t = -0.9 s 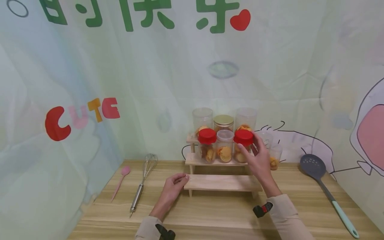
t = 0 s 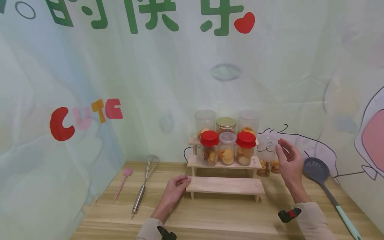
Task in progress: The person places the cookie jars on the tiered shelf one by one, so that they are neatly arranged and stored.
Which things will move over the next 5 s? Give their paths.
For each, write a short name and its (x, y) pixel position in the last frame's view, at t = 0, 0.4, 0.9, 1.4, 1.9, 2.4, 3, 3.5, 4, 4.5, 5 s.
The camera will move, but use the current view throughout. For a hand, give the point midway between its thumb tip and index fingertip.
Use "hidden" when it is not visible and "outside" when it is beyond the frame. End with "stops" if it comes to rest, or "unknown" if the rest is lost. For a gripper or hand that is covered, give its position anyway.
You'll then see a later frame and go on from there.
small clear cookie jar with pale lid: (278, 161) (278, 161) (278, 161) (280, 162) (279, 167) (275, 163) (258, 167) (237, 170) (223, 173) (221, 171) (220, 171)
right hand: (269, 141) (276, 146) (273, 148) (275, 150) (274, 155) (269, 151) (252, 154) (231, 159) (217, 162) (213, 161) (213, 161)

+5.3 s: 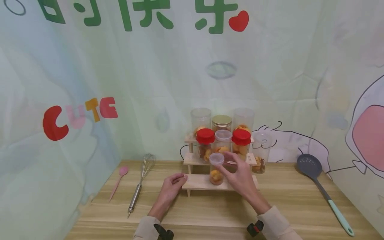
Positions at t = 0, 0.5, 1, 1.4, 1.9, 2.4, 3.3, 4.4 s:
tall clear cookie jar with clear lid: (260, 153) (260, 153) (260, 153) (259, 152) (260, 153) (264, 154) (246, 161) (231, 165)
right hand: (211, 159) (237, 152) (262, 138) (256, 138) (256, 138) (261, 140) (246, 145) (227, 151)

